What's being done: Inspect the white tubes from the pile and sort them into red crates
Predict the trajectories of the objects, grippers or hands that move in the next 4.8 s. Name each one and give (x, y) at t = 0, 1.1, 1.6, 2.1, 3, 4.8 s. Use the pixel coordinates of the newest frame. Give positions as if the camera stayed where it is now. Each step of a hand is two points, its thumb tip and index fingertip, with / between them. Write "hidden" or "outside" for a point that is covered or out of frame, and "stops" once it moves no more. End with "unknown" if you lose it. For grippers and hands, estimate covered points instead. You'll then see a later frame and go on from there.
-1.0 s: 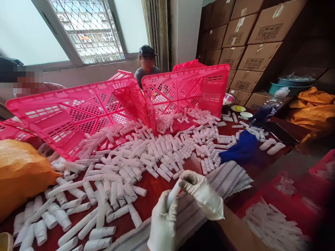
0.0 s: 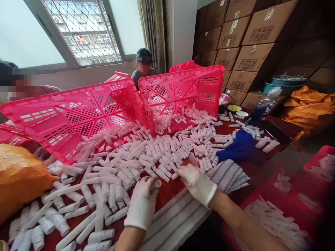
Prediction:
white plastic tube: (157, 184) (172, 187) (173, 190) (178, 190) hidden hidden
white plastic tube: hidden (154, 193) (154, 193) (154, 193) (161, 197) hidden
left hand: (157, 184)/(158, 180) (169, 196)/(166, 187) (175, 197)/(171, 190) (180, 194)/(179, 191) (155, 198)/(161, 190) (156, 182)/(163, 178)
right hand: (186, 176)/(179, 177) (178, 169)/(182, 176) (177, 177)/(178, 181) (179, 180)/(179, 179) unknown

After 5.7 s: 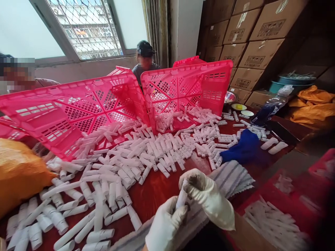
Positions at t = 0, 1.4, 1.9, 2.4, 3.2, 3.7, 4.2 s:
white plastic tube: (182, 197) (201, 208) hidden hidden hidden hidden hidden
white plastic tube: hidden hidden (166, 178) (171, 187) (184, 195) hidden hidden
white plastic tube: (144, 175) (144, 175) (144, 175) (144, 175) (144, 175) (157, 180) (169, 185)
small white tube insert: hidden hidden hidden (185, 178) (190, 185) hidden hidden
left hand: (187, 202)/(187, 209) (209, 217)/(208, 224) (165, 178)/(168, 174) (173, 189)/(173, 185) (186, 198)/(186, 198) (149, 175)/(148, 168) (167, 182)/(165, 182)
right hand: (183, 183)/(183, 187) (207, 198)/(202, 200) (210, 161)/(209, 161) (182, 178)/(183, 175) (189, 185)/(190, 188) unknown

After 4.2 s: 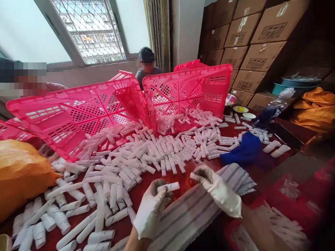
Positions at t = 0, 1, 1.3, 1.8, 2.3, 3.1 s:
white plastic tube: (169, 188) (182, 195) (186, 193) (198, 197) (194, 200) hidden
small white tube insert: (195, 176) (187, 186) hidden hidden hidden hidden
left hand: (167, 184)/(164, 185) (183, 196)/(183, 200) (188, 194)/(189, 203) unknown
right hand: (192, 174)/(192, 173) (186, 178)/(190, 187) (188, 185)/(188, 187) (202, 186)/(201, 193) (195, 188)/(195, 189) unknown

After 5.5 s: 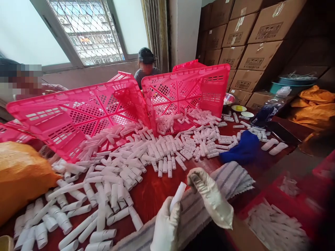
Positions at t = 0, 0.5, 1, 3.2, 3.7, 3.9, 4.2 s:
white plastic tube: hidden hidden (153, 199) (174, 192) hidden hidden hidden
right hand: (189, 175)/(186, 177) (194, 196)/(191, 200) (206, 169)/(203, 170) (179, 178)/(181, 183) unknown

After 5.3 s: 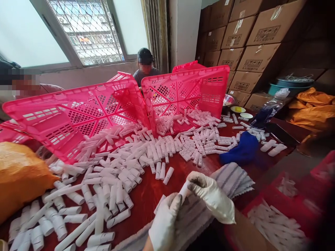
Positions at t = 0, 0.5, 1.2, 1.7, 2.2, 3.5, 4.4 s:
white plastic tube: hidden hidden (162, 179) (169, 195) (180, 199) hidden hidden
small white tube insert: hidden hidden (185, 183) (180, 192) hidden hidden hidden
left hand: (181, 193)/(184, 203) (170, 186)/(169, 179) (161, 174)/(161, 174) (166, 191)/(166, 190) (181, 202)/(178, 195) (159, 170)/(167, 168) (180, 195)/(181, 193)

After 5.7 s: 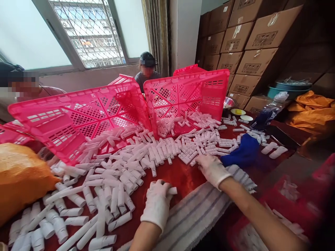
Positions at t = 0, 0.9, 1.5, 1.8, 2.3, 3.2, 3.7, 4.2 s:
white plastic tube: (171, 191) (165, 190) (180, 201) (181, 203) (178, 202) hidden hidden hidden
left hand: (171, 192)/(173, 190) (169, 191)/(160, 182) (181, 209)/(181, 205) (183, 208)/(184, 207) (180, 207)/(182, 218) (149, 175)/(158, 167) unknown
right hand: (200, 165)/(196, 165) (183, 187)/(183, 185) (182, 179)/(185, 177) (180, 181)/(175, 178) (186, 182)/(179, 178) unknown

